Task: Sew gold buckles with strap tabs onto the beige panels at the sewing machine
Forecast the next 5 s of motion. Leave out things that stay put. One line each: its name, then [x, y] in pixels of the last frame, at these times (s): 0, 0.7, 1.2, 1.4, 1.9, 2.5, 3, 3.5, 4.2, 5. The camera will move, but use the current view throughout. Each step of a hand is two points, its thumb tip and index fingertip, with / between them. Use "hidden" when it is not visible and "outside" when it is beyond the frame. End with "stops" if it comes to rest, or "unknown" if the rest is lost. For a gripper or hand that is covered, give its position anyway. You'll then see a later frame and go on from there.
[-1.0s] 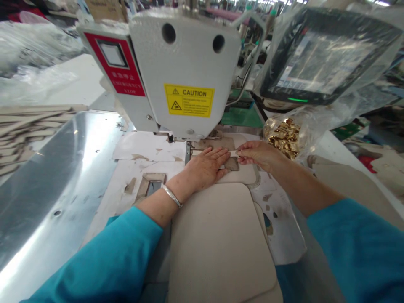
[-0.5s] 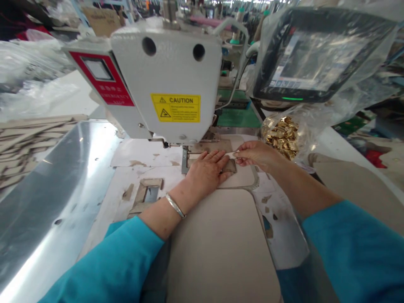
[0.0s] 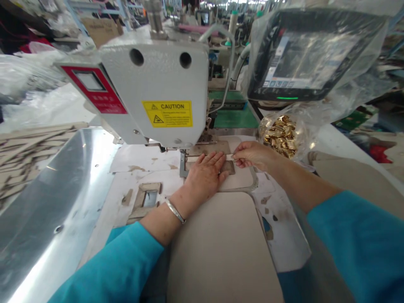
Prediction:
beige rounded panel: [236, 171] [234, 171] [222, 170] [221, 169] [213, 171] [186, 177] [193, 171] [215, 167] [219, 168] [224, 156]
gold buckle: [232, 157] [234, 157] [233, 159] [232, 156] [223, 158] [194, 158] [204, 152] [226, 153] [234, 159] [266, 156]
beige strap tab: [210, 157] [207, 160] [210, 160] [211, 159] [203, 159] [175, 161] [186, 155] [208, 156] [211, 159] [212, 154]
left hand: [228, 172]/[226, 156] [235, 175]/[230, 161] [204, 181]/[200, 166] [195, 174]/[191, 163] [182, 172]/[179, 164] [152, 174]/[149, 164] [165, 171]/[161, 159] [181, 179]/[182, 165] [194, 209]/[199, 197] [214, 223]/[212, 209]
right hand: [232, 158]/[236, 153] [230, 158]/[235, 158] [231, 158]/[234, 158] [232, 158]/[235, 159] [224, 157]/[226, 159] [196, 159]/[197, 161] [204, 155]/[206, 156] [226, 154]/[228, 155] [232, 156]/[234, 157] [238, 144]/[237, 146]

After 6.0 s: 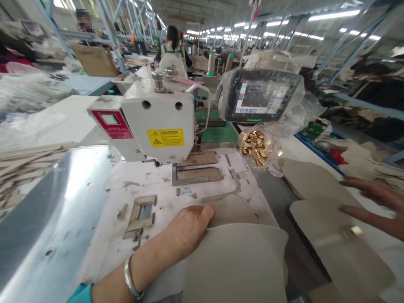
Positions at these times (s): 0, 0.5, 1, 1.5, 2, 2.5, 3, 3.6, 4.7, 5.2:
beige rounded panel: [340, 246] [319, 183] stops
beige rounded panel: [235, 257] [262, 195] [210, 179] [207, 175] stops
left hand: [199, 226]/[210, 223] [213, 224]/[215, 214] [208, 228]/[198, 199] [206, 223]/[198, 197] [205, 222]/[199, 198] [204, 221]/[199, 199] [206, 221]/[198, 198] [202, 218]/[200, 199] [142, 221]/[143, 213] unknown
right hand: [329, 215]/[320, 189] [263, 176]/[259, 175] unknown

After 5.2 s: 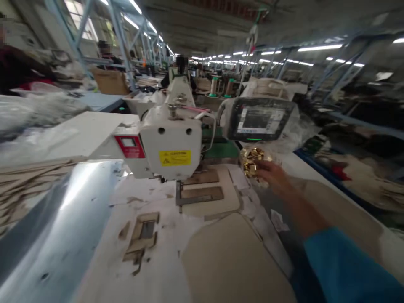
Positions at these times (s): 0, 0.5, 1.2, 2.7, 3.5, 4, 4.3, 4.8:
beige rounded panel: [210, 192] [210, 192] [210, 192] [210, 192] [217, 197] stops
gold buckle: [255, 165] [227, 186] [220, 195] hidden [221, 182] stops
beige strap tab: hidden [147, 209] [210, 200] [211, 202] [210, 186] [208, 186] [207, 186] [199, 187]
right hand: [257, 171]/[258, 166] [227, 189]/[228, 189] [223, 194]/[220, 191] [217, 206]/[209, 201] [216, 183]/[221, 186] stops

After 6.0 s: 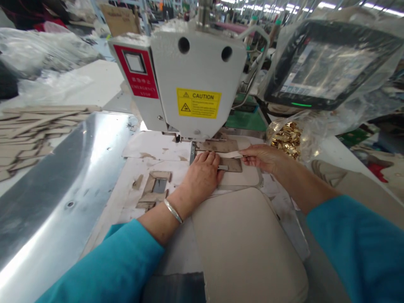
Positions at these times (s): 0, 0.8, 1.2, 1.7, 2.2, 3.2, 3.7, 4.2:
beige rounded panel: [232, 167] [235, 166] [236, 165] [238, 163] [233, 165] [205, 163] [188, 159] [213, 159]
gold buckle: [242, 154] [242, 154] [242, 156] [242, 156] [241, 155] [218, 153] [201, 149] [225, 150]
beige strap tab: [224, 155] [224, 154] [224, 154] [217, 155] [222, 155] [196, 153] [180, 148] [204, 150]
left hand: [223, 171]/[219, 155] [223, 171]/[219, 156] [222, 171]/[219, 155] [244, 172]/[243, 161] [213, 174]/[210, 158] [179, 163]/[172, 155] [166, 159]/[158, 151] [191, 163]/[182, 153]
right hand: [238, 154]/[244, 151] [239, 155]/[245, 151] [238, 156]/[244, 155] [237, 156]/[244, 157] [240, 156]/[243, 157] [217, 154]/[219, 155] [201, 151]/[202, 152] [223, 151]/[226, 152]

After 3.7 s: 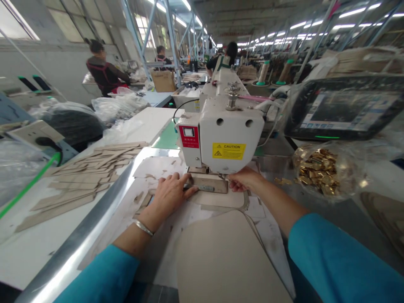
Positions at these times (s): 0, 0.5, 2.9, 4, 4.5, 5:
beige rounded panel: [218, 189] [238, 190] outside stops
beige rounded panel: [229, 259] [229, 259] [316, 287] [311, 230] [256, 196] [249, 194]
gold buckle: [227, 178] [250, 179] hidden hidden hidden hidden
beige strap tab: [208, 177] [230, 178] hidden hidden hidden hidden
left hand: [198, 187]/[190, 179] [219, 192]/[211, 182] [261, 239]/[263, 223] [274, 266]/[263, 230] [261, 246]/[241, 211] [256, 239]/[244, 215]
right hand: [227, 179]/[228, 180] [249, 180]/[251, 181] [313, 243]/[306, 239] [318, 204]/[310, 199] [272, 175]/[271, 171] [282, 212]/[275, 192]

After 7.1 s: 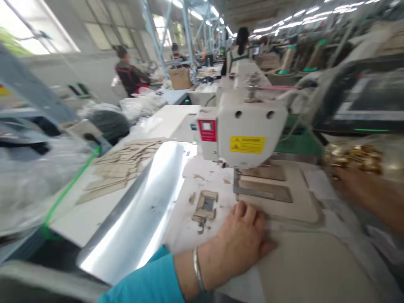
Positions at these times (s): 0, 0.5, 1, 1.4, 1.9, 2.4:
gold buckle: hidden hidden [290, 191] [281, 197] [285, 189] [288, 183]
beige strap tab: hidden hidden [159, 173] [271, 196] [237, 203] [261, 181]

